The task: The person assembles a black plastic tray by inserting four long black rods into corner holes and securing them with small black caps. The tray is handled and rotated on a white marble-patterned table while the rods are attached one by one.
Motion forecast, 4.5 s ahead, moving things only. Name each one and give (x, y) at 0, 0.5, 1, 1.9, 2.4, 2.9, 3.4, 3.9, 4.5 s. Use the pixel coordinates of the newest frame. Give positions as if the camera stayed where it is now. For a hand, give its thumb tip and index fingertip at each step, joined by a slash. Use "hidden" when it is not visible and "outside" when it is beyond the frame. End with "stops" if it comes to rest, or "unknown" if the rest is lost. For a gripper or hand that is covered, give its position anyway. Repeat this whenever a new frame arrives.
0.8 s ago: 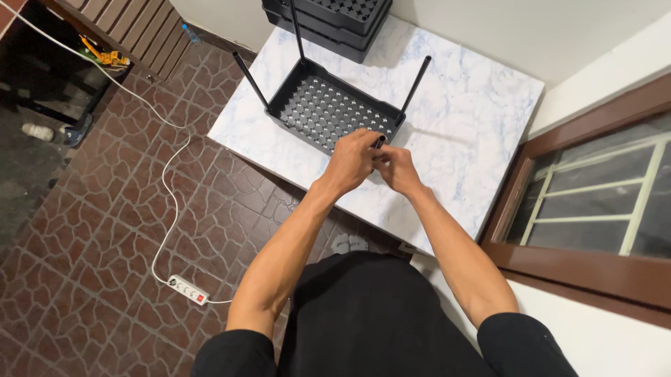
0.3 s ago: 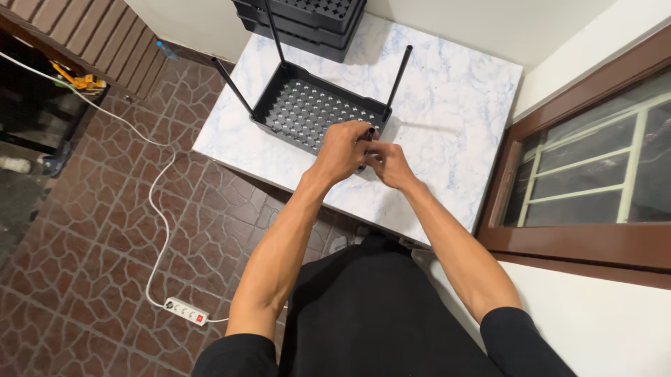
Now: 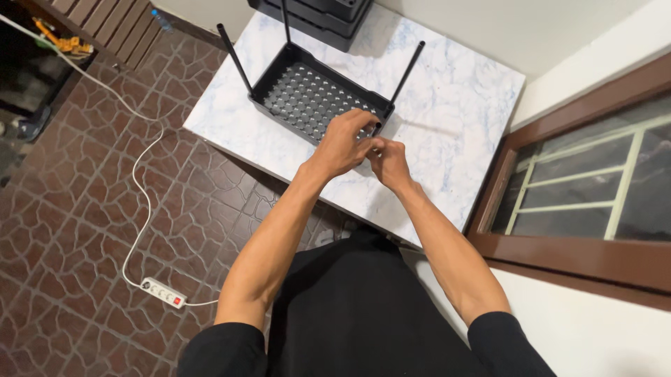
long black rod: (371, 139) (367, 136) (369, 133) (371, 132) (384, 123) (385, 120) (384, 126) (360, 151) (345, 171)
left hand: (378, 141)/(374, 124) (369, 137)/(370, 129) (371, 133)/(365, 131) (327, 146)/(320, 140) (334, 145)/(327, 142) (336, 145)/(327, 142) (412, 97)/(388, 124) (358, 149)/(354, 153) (341, 178)/(339, 181)
right hand: (370, 149)/(365, 144) (365, 150)/(360, 142) (367, 148)/(361, 138) (369, 136)/(366, 128) (379, 122)/(382, 117) (378, 131)/(378, 112) (366, 150)/(372, 151) (352, 174)/(347, 152) (369, 123)/(374, 106)

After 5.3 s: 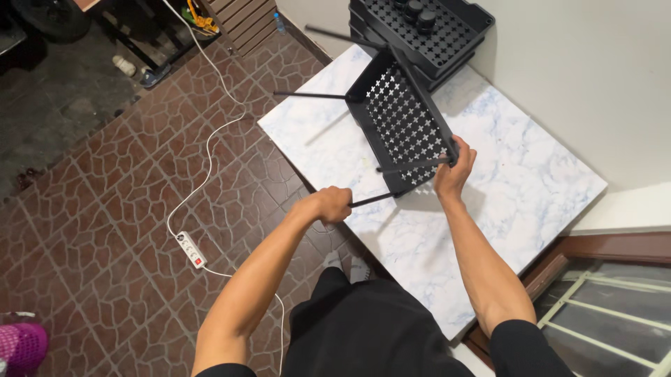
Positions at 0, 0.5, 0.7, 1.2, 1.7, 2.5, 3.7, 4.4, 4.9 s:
black perforated plastic tray: (403, 118) (402, 116) (403, 116) (402, 113) (398, 121) stops
long black rod: (365, 202) (370, 205) (369, 204) (374, 205) (376, 212) (369, 213) stops
left hand: (341, 210)/(339, 209) (360, 209)/(350, 221) (358, 213)/(345, 218) (364, 207)/(352, 224) (370, 216)/(357, 235) (363, 223)/(349, 228) (359, 219)/(354, 238) (363, 216)/(354, 236) (361, 221)/(347, 227)
right hand: (446, 153)/(455, 135) (440, 155)/(450, 138) (439, 155)/(451, 138) (439, 156)/(452, 137) (437, 162)/(450, 141) (431, 164)/(445, 143) (428, 164)/(441, 143) (429, 163)/(444, 141) (429, 161)/(447, 141)

